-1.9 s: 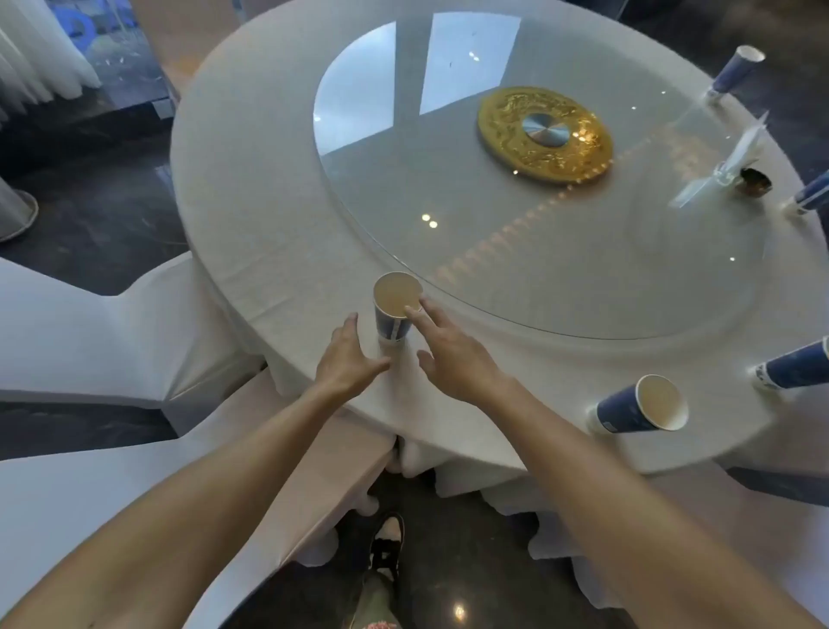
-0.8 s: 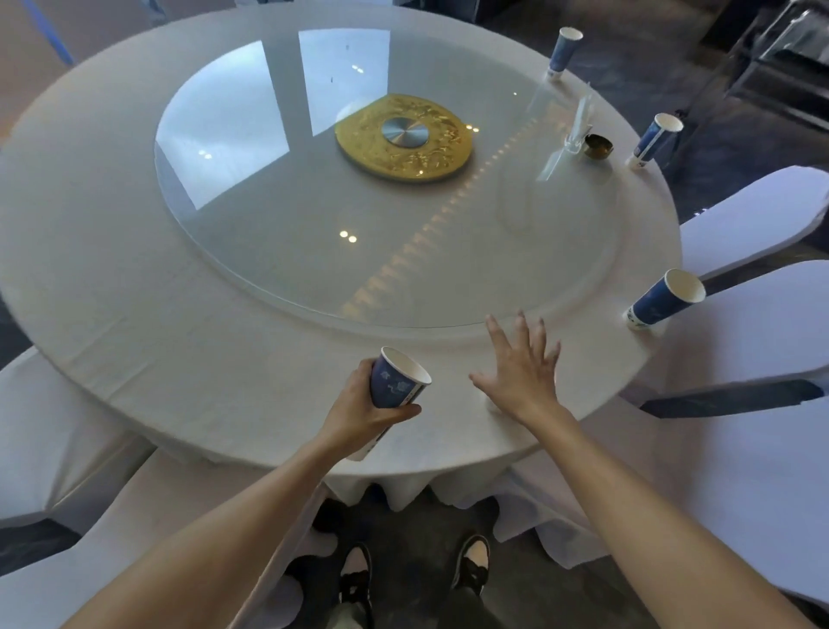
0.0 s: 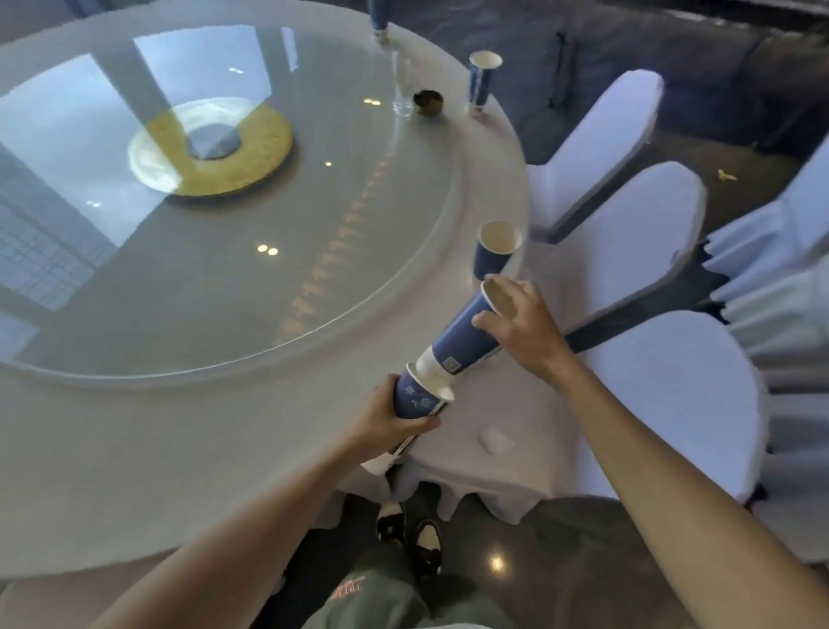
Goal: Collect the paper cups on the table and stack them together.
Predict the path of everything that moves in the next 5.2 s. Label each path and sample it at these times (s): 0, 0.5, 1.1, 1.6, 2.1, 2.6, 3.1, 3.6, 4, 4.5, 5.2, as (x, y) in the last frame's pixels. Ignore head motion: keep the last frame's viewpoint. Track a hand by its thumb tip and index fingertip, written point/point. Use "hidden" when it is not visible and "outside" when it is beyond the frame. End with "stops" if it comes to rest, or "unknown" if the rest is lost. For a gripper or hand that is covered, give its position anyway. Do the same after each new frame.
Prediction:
blue paper cup: (414, 402) (484, 400) (476, 409) (482, 417) (566, 381) (537, 361) (491, 334) (491, 330) (591, 287) (797, 227) (710, 184)
blue paper cup: (468, 335) (495, 394) (482, 401) (486, 410) (574, 368) (543, 347) (492, 319) (492, 315) (607, 262) outside (744, 159)
blue paper cup: (495, 252) (495, 252) (495, 252) (495, 252) (495, 252) (495, 252) (489, 255) (502, 264) (589, 301) (697, 290) (656, 234)
crumpled white tissue: (496, 441) hidden hidden (515, 454) (598, 345) (551, 349) (495, 323) (494, 319) (601, 261) outside hidden
left hand: (439, 422)/(415, 384) (499, 433)/(489, 391) (490, 426)/(467, 396) (493, 436)/(474, 408) (575, 404)/(548, 365) (559, 374)/(516, 346) (513, 344)/(473, 331) (515, 339)/(474, 329) (603, 290)/(563, 276) (812, 230)/(744, 212) (715, 185)/(654, 176)
right hand: (475, 320)/(485, 285) (488, 381)/(498, 369) (507, 439)/(504, 404) (523, 453)/(518, 446) (586, 362)/(590, 353) (554, 338)/(533, 334) (502, 258)/(492, 222) (510, 271)/(509, 233) (626, 308)/(619, 255) (766, 305)/(746, 247) (702, 210)/(687, 147)

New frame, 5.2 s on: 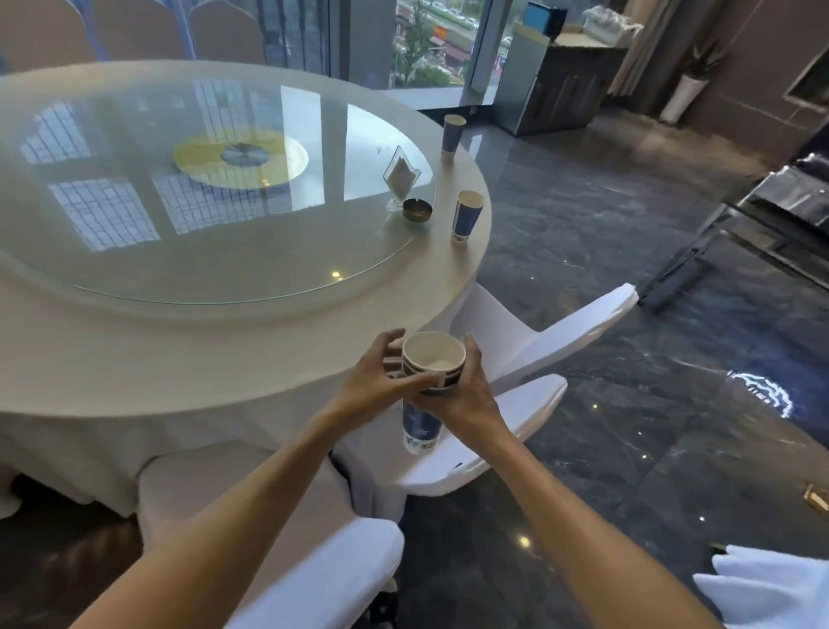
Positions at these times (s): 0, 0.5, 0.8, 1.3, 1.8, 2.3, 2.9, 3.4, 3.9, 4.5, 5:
blue paper cup: (430, 376) (425, 345) (408, 363) (389, 393) (383, 409) (423, 372) (505, 300) (502, 302) (473, 323) (473, 333) (514, 283)
blue paper cup: (433, 359) (430, 332) (409, 351) (388, 384) (383, 402) (424, 366) (504, 293) (501, 296) (471, 319) (471, 329) (512, 278)
blue paper cup: (422, 415) (410, 396) (387, 403) (372, 428) (372, 441) (404, 408) (461, 335) (466, 341) (458, 364) (458, 373) (487, 324)
crumpled white tissue: (406, 408) (406, 408) (406, 408) (406, 408) (424, 386) (446, 358) (505, 287) (486, 306) (470, 322) (469, 331) (512, 282)
crumpled white tissue: hidden (470, 340) (470, 340) (470, 340) (470, 340) (470, 340) (470, 340) (470, 340) (470, 340) (494, 293) (519, 246)
left hand: (435, 381)/(408, 338) (445, 368)/(421, 336) (431, 377)/(397, 355) (409, 395)/(374, 390) (403, 413)/(368, 407) (444, 378)/(409, 368) (528, 309)/(491, 295) (520, 308)/(488, 299) (488, 330)/(463, 321) (487, 335)/(460, 331) (530, 289)/(502, 279)
right hand: (406, 398)/(462, 333) (423, 351)/(430, 322) (437, 343)/(431, 325) (423, 402)/(399, 384) (422, 420)/(399, 415) (440, 354)/(444, 354) (513, 288)/(518, 295) (516, 271)/(510, 279) (494, 325)/(469, 309) (499, 343)/(495, 351) (519, 248)/(517, 247)

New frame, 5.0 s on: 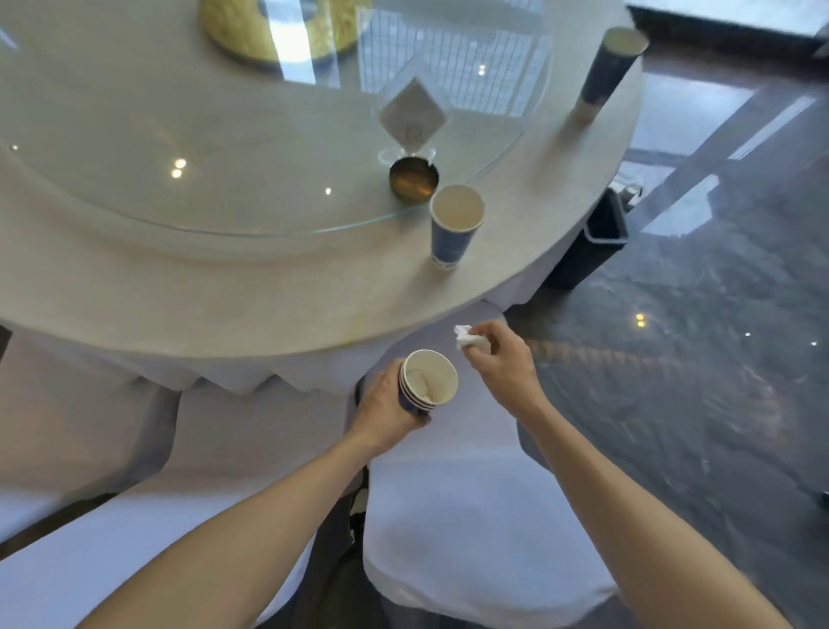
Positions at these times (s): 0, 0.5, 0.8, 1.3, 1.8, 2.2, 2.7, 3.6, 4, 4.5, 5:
blue paper cup: (421, 388) (510, 411) (565, 434) (555, 354) (585, 317) (579, 325) (475, 301) (430, 173) (555, 56) (674, 79) (643, 79)
blue paper cup: (427, 379) (519, 399) (575, 421) (557, 338) (584, 298) (572, 304) (459, 285) (411, 154) (541, 27) (670, 66) (640, 64)
blue paper cup: (414, 397) (500, 421) (554, 445) (551, 370) (586, 335) (591, 347) (493, 316) (449, 188) (568, 77) (677, 92) (646, 92)
blue paper cup: (453, 226) (453, 226) (453, 226) (453, 226) (453, 226) (453, 226) (454, 226) (478, 206) (566, 159) (647, 135) (621, 131)
left hand: (431, 419)/(415, 368) (536, 452)/(510, 386) (602, 485)/(565, 414) (602, 389)/(555, 342) (657, 335)/(587, 303) (657, 323)/(578, 322) (530, 287)/(460, 299) (482, 138)/(413, 158) (619, 28)/(551, 31) (725, 73)/(672, 56) (693, 66)/(639, 58)
right hand: (463, 343)/(468, 339) (558, 421)/(525, 409) (614, 452)/(591, 456) (640, 356)/(589, 360) (670, 315)/(635, 308) (687, 283)/(647, 257) (535, 247)/(514, 166) (507, 200)/(499, 152) (613, 144)/(603, 98) (700, 101)/(705, 58) (684, 75)/(668, 37)

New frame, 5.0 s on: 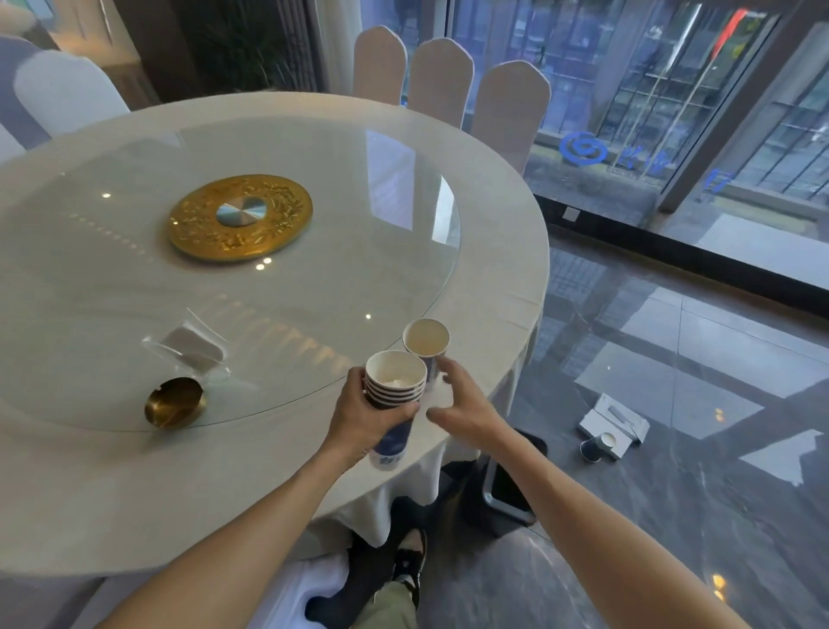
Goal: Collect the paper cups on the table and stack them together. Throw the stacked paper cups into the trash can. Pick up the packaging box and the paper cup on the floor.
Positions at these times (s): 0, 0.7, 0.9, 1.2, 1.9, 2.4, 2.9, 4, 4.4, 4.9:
blue paper cup: (394, 392) (390, 300) (437, 275) (519, 275) (624, 367) (571, 412) (535, 456) (539, 436) hidden hidden
blue paper cup: (395, 375) (388, 284) (435, 260) (519, 258) (624, 358) (571, 409) (535, 455) (539, 436) hidden hidden
blue paper cup: (392, 407) (393, 313) (440, 290) (520, 289) (625, 374) (571, 416) (535, 456) (539, 437) hidden hidden
blue paper cup: (390, 429) (396, 334) (444, 312) (518, 312) (618, 384) (566, 422) (533, 460) (539, 438) hidden hidden
blue paper cup: (426, 346) (441, 341) (487, 348) (550, 369) (623, 399) (567, 429) (534, 460) (539, 439) hidden hidden
crumpled white tissue: hidden hidden hidden hidden (633, 363) (574, 412) (536, 458) hidden hidden hidden
left hand: (418, 407)/(379, 373) (409, 294)/(375, 286) (452, 277)/(421, 262) (541, 278)/(509, 258) (659, 384)/(617, 356) (558, 406)/(559, 408) (525, 455)/(520, 452) (536, 448)/(532, 443) (637, 412)/(614, 394) (740, 395)/(706, 362)
right hand: (426, 407)/(435, 356) (426, 345)/(452, 310) (470, 343)/(496, 310) (536, 361)/(563, 332) (624, 386)/(637, 356) (582, 423)/(576, 406) (555, 460)/(546, 453) (570, 466)/(560, 458) (667, 426)/(661, 417) (763, 396)/(764, 376)

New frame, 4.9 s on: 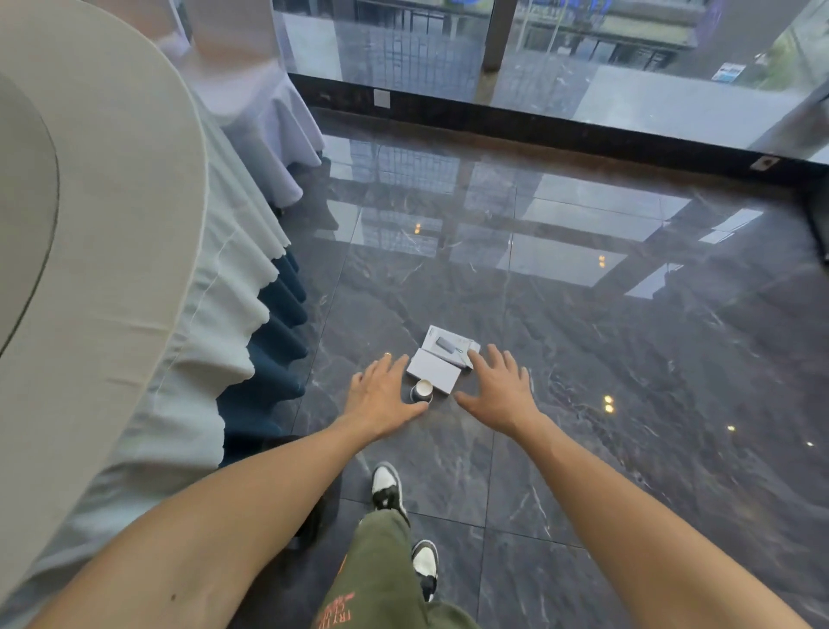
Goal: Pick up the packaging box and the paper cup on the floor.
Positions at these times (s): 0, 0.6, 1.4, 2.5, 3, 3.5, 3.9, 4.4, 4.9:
plain white box: (433, 371) (433, 371) (434, 369) (423, 337) (414, 315) (419, 323) (410, 329) stops
white printed power bank box: (451, 346) (451, 346) (451, 346) (457, 342) (468, 323) (434, 320) (425, 327) stops
left hand: (428, 400)/(404, 352) (432, 330)/(411, 306) (425, 350)/(410, 346) (412, 329)/(408, 331) (407, 324)/(405, 327) (422, 334)/(423, 334) stops
right hand: (456, 393)/(471, 353) (460, 334)/(476, 302) (445, 362)/(467, 371) (456, 351)/(468, 335) (466, 329)/(477, 336) (440, 329)/(438, 331) (431, 329)/(436, 333) (436, 385)/(443, 364) (417, 393)/(427, 372)

